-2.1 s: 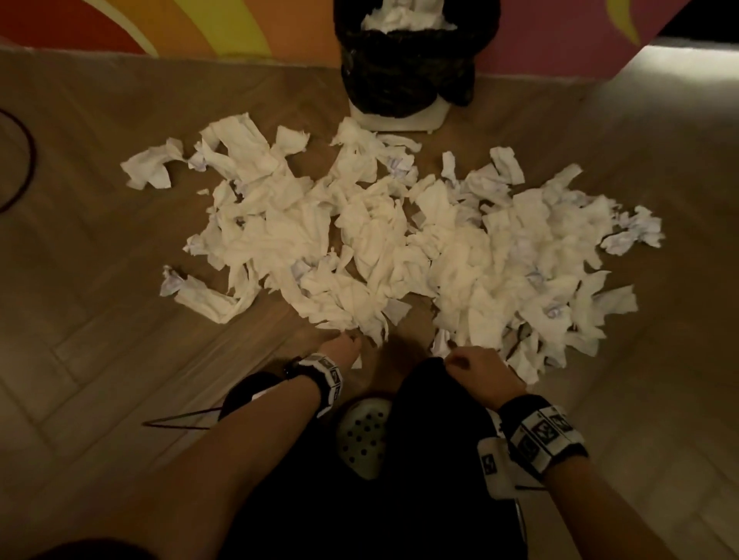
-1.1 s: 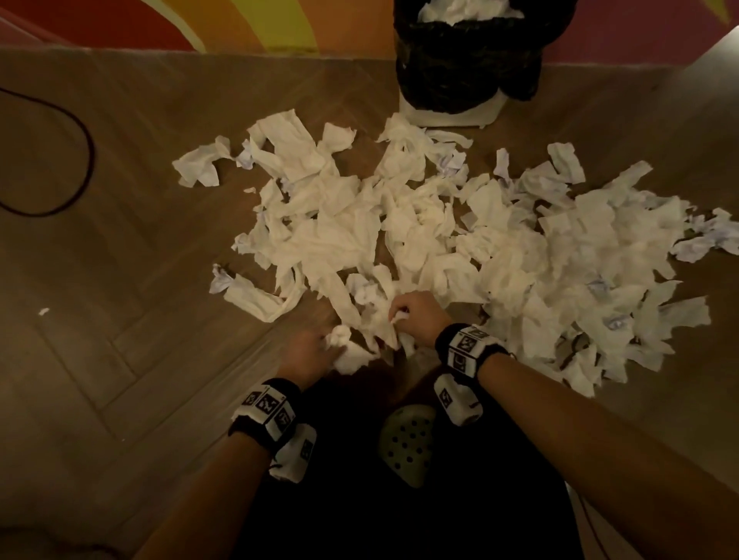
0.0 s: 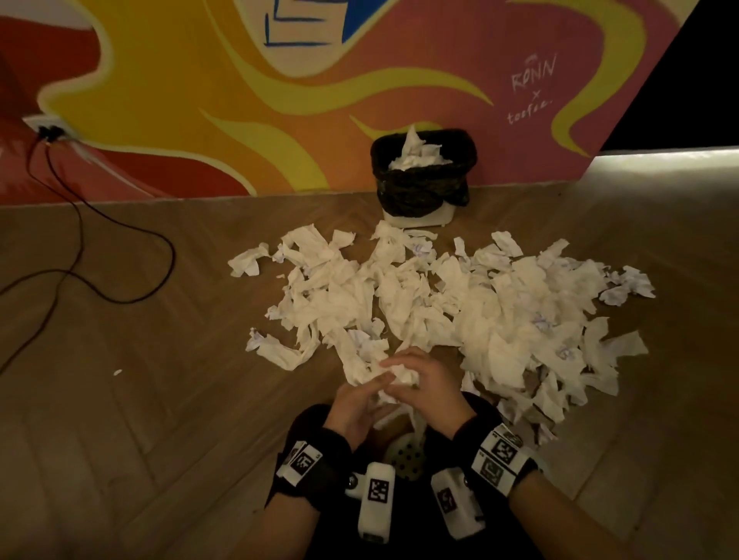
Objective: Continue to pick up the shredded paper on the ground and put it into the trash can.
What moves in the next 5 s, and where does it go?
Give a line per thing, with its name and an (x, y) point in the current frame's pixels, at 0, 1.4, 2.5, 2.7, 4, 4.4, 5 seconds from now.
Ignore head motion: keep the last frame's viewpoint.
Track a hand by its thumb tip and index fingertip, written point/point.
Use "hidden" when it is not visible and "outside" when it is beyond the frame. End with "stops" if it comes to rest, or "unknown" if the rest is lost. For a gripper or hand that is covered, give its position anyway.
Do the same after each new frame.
small wad of white shredded paper: (390, 376) (412, 368) (416, 367) (403, 349) (374, 252) (420, 153) (426, 159)
left hand: (393, 375)/(390, 361) (392, 367)/(424, 384) (427, 374)/(428, 343) (411, 353)/(406, 341) (377, 254)/(380, 235) (414, 149)/(408, 135) (426, 163)/(417, 158)
right hand: (382, 390)/(378, 363) (405, 347)/(403, 329) (419, 342)/(401, 342) (413, 351)/(410, 332) (435, 359)/(442, 339) unknown

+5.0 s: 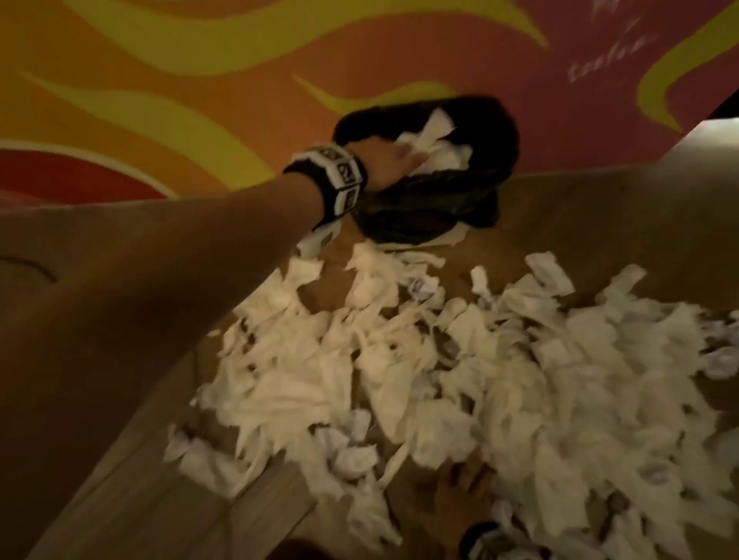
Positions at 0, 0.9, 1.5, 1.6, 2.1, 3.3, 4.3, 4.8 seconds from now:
large bunch of white paper strips: (303, 404) (323, 410) (316, 404) (332, 408) outside outside outside (440, 187)
left hand: (432, 167)/(415, 150) (301, 429)/(317, 405) (306, 411)/(304, 393) (304, 425)/(302, 410) outside/(314, 517) outside outside (417, 215)/(417, 181)
right hand: (418, 478)/(447, 468) (407, 506)/(457, 452) (406, 504)/(451, 451) (416, 496)/(448, 451) outside/(361, 539) outside outside/(453, 516) (495, 357)/(476, 354)

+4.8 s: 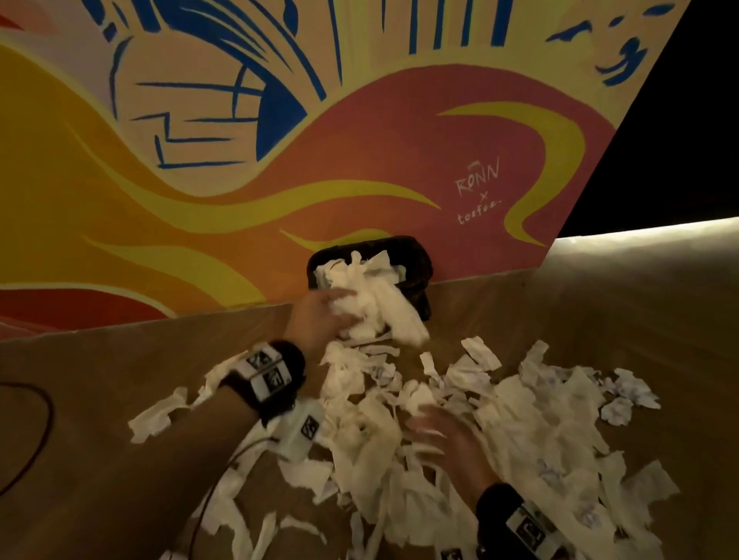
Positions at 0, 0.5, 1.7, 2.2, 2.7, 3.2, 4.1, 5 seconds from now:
large bunch of white paper strips: (372, 300) hidden (367, 273) stops
crumpled bunch of white paper scraps: hidden hidden hidden outside (245, 555) (316, 506) (353, 439) (345, 389)

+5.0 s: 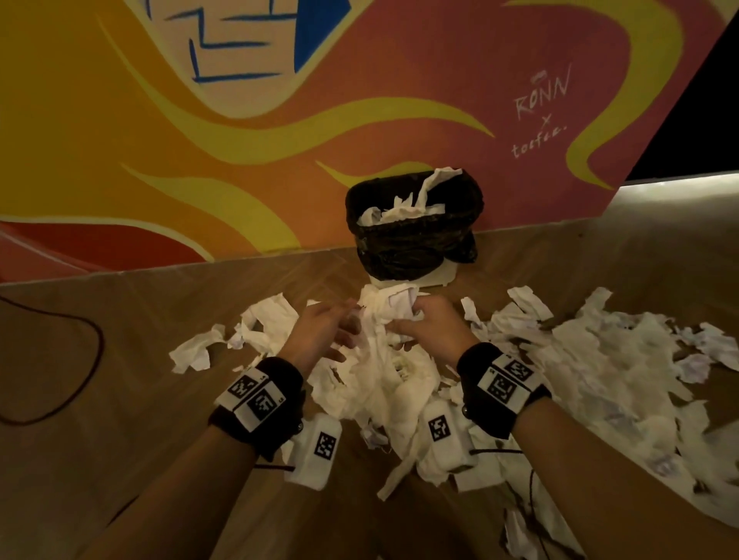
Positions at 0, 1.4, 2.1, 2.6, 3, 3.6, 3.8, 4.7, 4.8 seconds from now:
crumpled bunch of white paper scraps: (385, 318) (427, 303) (387, 183) (398, 196) (392, 213) stops
left hand: (352, 298)/(363, 310) (442, 319)/(440, 306) (386, 205)/(383, 199) (402, 234)/(399, 214) (392, 328)/(395, 329) (406, 542)/(409, 533) (402, 429)/(386, 389) (375, 406)/(388, 376) (373, 401)/(389, 373)
right hand: (387, 326)/(387, 325) (441, 279)/(419, 291) (439, 422)/(459, 375) (435, 433)/(454, 384) (448, 410)/(463, 377) (443, 424)/(460, 379) (443, 425)/(460, 379) (438, 422)/(464, 371) (439, 422)/(463, 370)

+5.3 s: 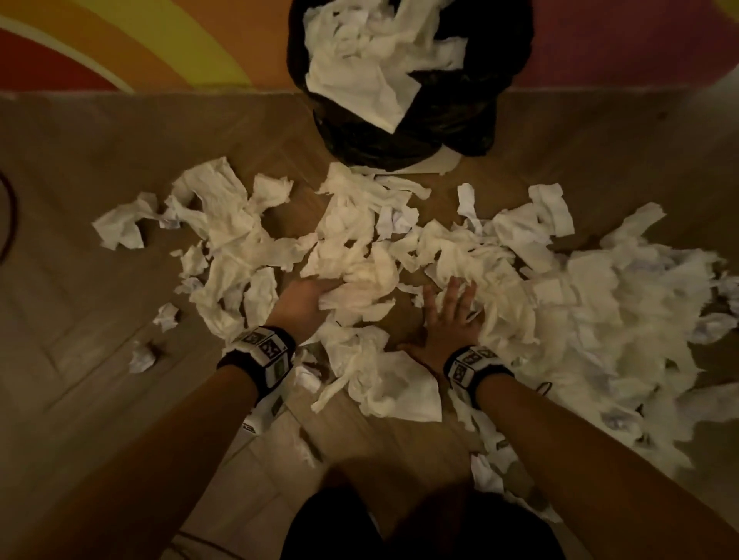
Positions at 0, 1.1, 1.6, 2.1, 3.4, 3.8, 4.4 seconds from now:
bundle of white shredded paper: (356, 291) outside outside outside (455, 10) outside (436, 63)
left hand: (335, 307)/(345, 282) outside outside outside (442, 22)/outside outside (397, 98)/(382, 95)
right hand: (395, 344)/(432, 283) outside outside/(473, 515) outside (460, 335)/(490, 292) (451, 327)/(474, 313) (446, 330)/(472, 325)

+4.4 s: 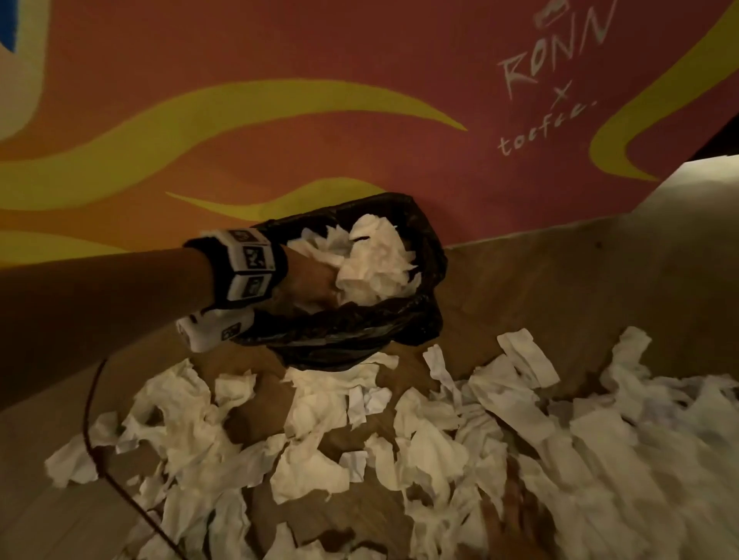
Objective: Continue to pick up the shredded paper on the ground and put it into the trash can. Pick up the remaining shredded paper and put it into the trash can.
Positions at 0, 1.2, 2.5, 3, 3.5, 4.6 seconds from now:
trash can with black liner: (346, 291) (350, 282) hidden (374, 318) stops
loose heap of white paper strips: (191, 450) (191, 450) (191, 450) hidden hidden (231, 491)
left hand: (335, 311)/(319, 313) (254, 282)/(245, 271) unknown
right hand: (452, 533)/(483, 506) (451, 514)/(472, 477) unknown

